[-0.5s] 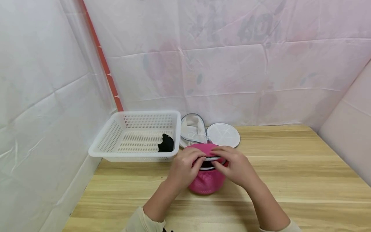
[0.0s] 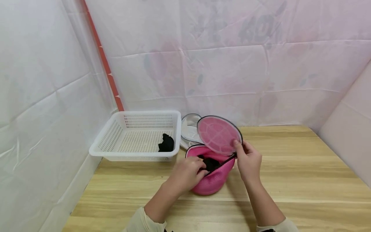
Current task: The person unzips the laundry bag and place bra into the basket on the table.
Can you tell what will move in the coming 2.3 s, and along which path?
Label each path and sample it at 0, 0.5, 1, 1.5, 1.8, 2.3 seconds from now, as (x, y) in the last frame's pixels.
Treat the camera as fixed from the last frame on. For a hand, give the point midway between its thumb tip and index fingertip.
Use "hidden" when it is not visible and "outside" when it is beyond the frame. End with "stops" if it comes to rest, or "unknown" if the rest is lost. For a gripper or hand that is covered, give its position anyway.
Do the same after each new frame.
black bra with white trim: (209, 164) (209, 164) (210, 168) (214, 173) (213, 163) (207, 142)
left hand: (214, 171) (214, 170) (217, 171) (221, 178) (217, 168) (212, 141)
right hand: (242, 141) (238, 156) (243, 153) stops

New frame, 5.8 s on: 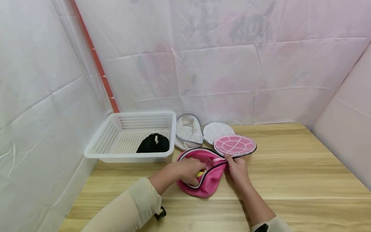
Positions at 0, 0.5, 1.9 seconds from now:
yellow garment with black trim: (199, 174) (203, 170) (139, 123)
left hand: (204, 182) (206, 176) (148, 120)

